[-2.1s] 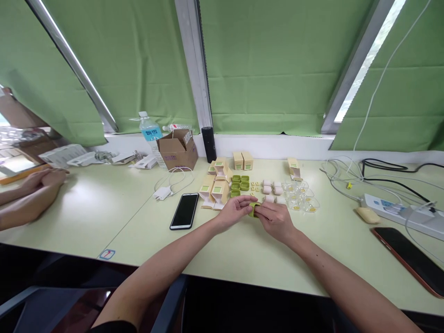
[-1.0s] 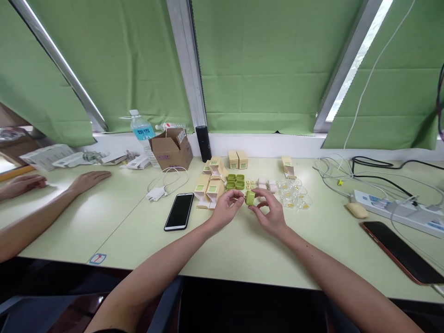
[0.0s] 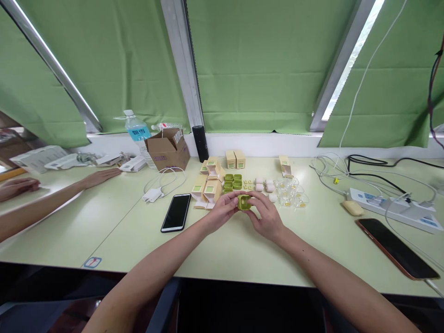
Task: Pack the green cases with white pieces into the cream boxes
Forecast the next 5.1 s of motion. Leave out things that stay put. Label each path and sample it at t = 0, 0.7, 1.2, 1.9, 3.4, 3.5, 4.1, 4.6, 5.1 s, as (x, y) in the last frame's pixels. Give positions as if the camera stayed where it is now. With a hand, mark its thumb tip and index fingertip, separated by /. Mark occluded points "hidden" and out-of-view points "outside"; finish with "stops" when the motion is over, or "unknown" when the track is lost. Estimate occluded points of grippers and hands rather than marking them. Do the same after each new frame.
green case: (244, 202) (245, 203) (245, 203) (245, 204) (236, 192) (237, 194) (242, 199) stops
left hand: (240, 199)/(247, 194) (241, 201)/(246, 195) (240, 201)/(246, 196) (240, 201)/(247, 196) (233, 190)/(234, 186) (236, 192)/(235, 187) (242, 199)/(238, 192) (246, 206)/(244, 191) (244, 206)/(244, 189)
right hand: (247, 208)/(243, 202) (247, 209)/(240, 203) (247, 208)/(241, 204) (247, 208)/(242, 205) (251, 196)/(251, 192) (249, 197)/(248, 194) (248, 199)/(244, 200) stops

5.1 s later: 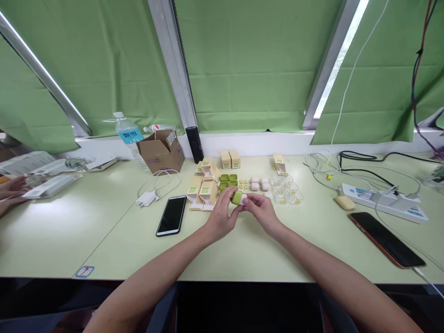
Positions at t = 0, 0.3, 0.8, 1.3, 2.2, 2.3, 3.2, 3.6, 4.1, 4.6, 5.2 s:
green case: (237, 198) (237, 198) (231, 196) (235, 200) (235, 200) (235, 200) (235, 199) (234, 200) (234, 200) (234, 200) (225, 188)
white piece: (243, 199) (243, 199) (239, 197) (241, 203) (240, 204) (240, 204) (240, 202) (238, 202) (239, 202) (240, 203) (232, 189)
left hand: (240, 206)/(239, 189) (240, 206)/(239, 190) (238, 202)/(235, 187) (242, 205)/(242, 190) (241, 203)/(241, 191) (241, 203)/(242, 191) (244, 206)/(242, 190) (243, 204)/(246, 194) (242, 204)/(246, 197) (239, 208)/(246, 194) (232, 196)/(229, 182)
right hand: (243, 199)/(239, 200) (243, 198)/(240, 200) (241, 201)/(239, 197) (244, 206)/(238, 199) (245, 205)/(236, 198) (245, 205)/(236, 198) (245, 205)/(236, 196) (242, 208)/(234, 198) (243, 207)/(235, 198) (244, 206)/(236, 195) (263, 195)/(260, 193)

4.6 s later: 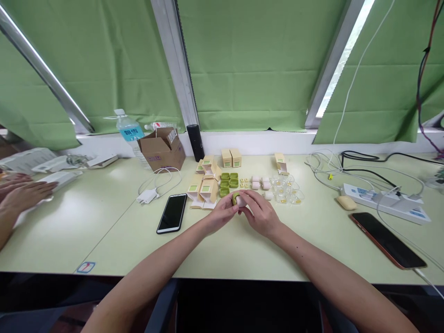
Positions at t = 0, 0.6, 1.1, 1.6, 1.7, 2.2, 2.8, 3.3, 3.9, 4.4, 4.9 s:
green case: (235, 199) (228, 186) (227, 186) (225, 186) (224, 185) (233, 193) (239, 199) (242, 197) (243, 196) (242, 196) (241, 205)
white piece: (241, 202) (233, 188) (233, 187) (232, 186) (231, 185) (240, 194) (246, 201) hidden hidden hidden hidden
clear plastic cup: (280, 197) (280, 196) (280, 196) (256, 191) (251, 193) (246, 202) (247, 203) (244, 204) (243, 201) (242, 202) (242, 211)
left hand: (240, 206)/(247, 193) (233, 194)/(230, 180) (234, 194)/(229, 179) (232, 192)/(226, 177) (232, 192)/(226, 177) (237, 200)/(235, 184) (241, 206)/(241, 190) (241, 205)/(239, 187) (242, 201)/(239, 191) (240, 202)/(239, 193) (240, 213)/(241, 204)
right hand: (245, 205)/(237, 193) (264, 194)/(261, 192) (288, 199)/(284, 200) (253, 194)/(259, 191) (247, 200)/(254, 191) (246, 200)/(240, 194) (248, 200)/(240, 197) (248, 201)/(242, 193) (246, 199)/(245, 192) (244, 201)/(246, 194) (244, 213)/(241, 200)

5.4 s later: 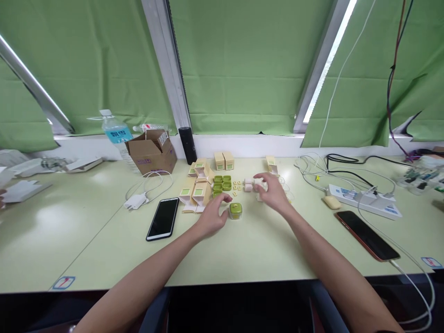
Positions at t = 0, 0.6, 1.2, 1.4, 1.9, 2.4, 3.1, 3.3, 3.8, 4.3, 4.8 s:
cream box: (271, 166) (271, 164) (231, 164) (216, 178) (225, 188) (232, 189) (233, 189) (234, 189) (236, 187) (232, 189) (232, 189)
left hand: (226, 211)/(231, 203) (223, 197)/(226, 206) (222, 194)/(217, 187) (222, 194)/(213, 186) (225, 195)/(219, 187) (228, 201)/(229, 187) (232, 204)/(230, 187) (232, 206)/(230, 185) (235, 213)/(230, 182) (229, 203)/(227, 185) (229, 202)/(228, 187)
right hand: (256, 186)/(253, 180) (274, 171)/(271, 174) (243, 189)/(242, 170) (232, 212)/(227, 190) (244, 202)/(239, 188) (242, 202)/(237, 191) (240, 202)/(238, 192) (241, 200)/(239, 191) (242, 199)/(241, 189) (241, 206)/(237, 192) (238, 206)/(236, 193)

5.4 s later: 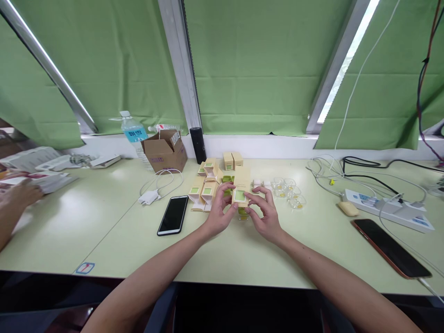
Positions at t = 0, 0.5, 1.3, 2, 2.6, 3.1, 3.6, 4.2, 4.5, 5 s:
green case: (243, 213) (243, 213) (243, 213) (243, 213) (265, 188) (264, 189) (264, 190) (261, 193) (252, 200) (251, 200)
clear plastic cup: (243, 218) (243, 218) (243, 218) (243, 218) (257, 188) (256, 189) (256, 190) (254, 192) (245, 199) (243, 200)
cream box: (241, 191) (242, 191) (243, 190) (230, 188) (239, 202) (245, 206) (242, 206) (243, 205) (246, 210) (246, 210)
left hand: (239, 204)/(235, 189) (237, 206)/(236, 188) (238, 202)/(238, 189) (231, 199)/(220, 183) (235, 208)/(231, 185) (248, 219)/(237, 194) (236, 212)/(234, 191) (239, 209)/(243, 197) (243, 211)/(249, 199) (244, 211)/(239, 203)
right hand: (248, 208)/(244, 195) (249, 206)/(245, 194) (249, 206)/(246, 195) (246, 211)/(243, 191) (259, 193)/(262, 180) (258, 194)/(264, 182) (258, 194)/(264, 184) (256, 200)/(265, 186) (250, 207)/(255, 192) (251, 206)/(251, 200)

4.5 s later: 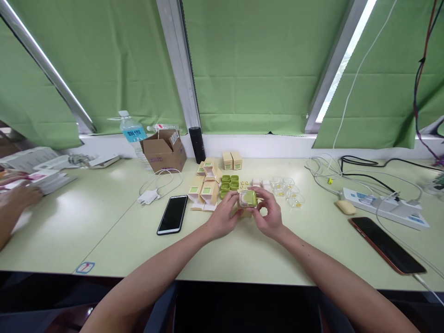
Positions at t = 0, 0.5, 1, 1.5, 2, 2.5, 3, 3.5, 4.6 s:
green case: (250, 198) (250, 198) (247, 199) (244, 201) (244, 204) (244, 205) hidden hidden hidden
left hand: (242, 210)/(248, 198) (243, 210)/(238, 202) (243, 210)/(238, 202) (243, 210)/(241, 198) (243, 210)/(240, 195) (240, 206)/(239, 193) (239, 204)/(234, 194) (239, 205)/(238, 202) (236, 212)/(238, 209)
right hand: (249, 206)/(254, 191) (249, 205)/(250, 199) (253, 199)/(249, 200) (253, 198)/(248, 200) (249, 200)/(244, 202) (249, 199)/(253, 191) (244, 202)/(248, 196) (246, 204)/(245, 199) (248, 209)/(246, 211)

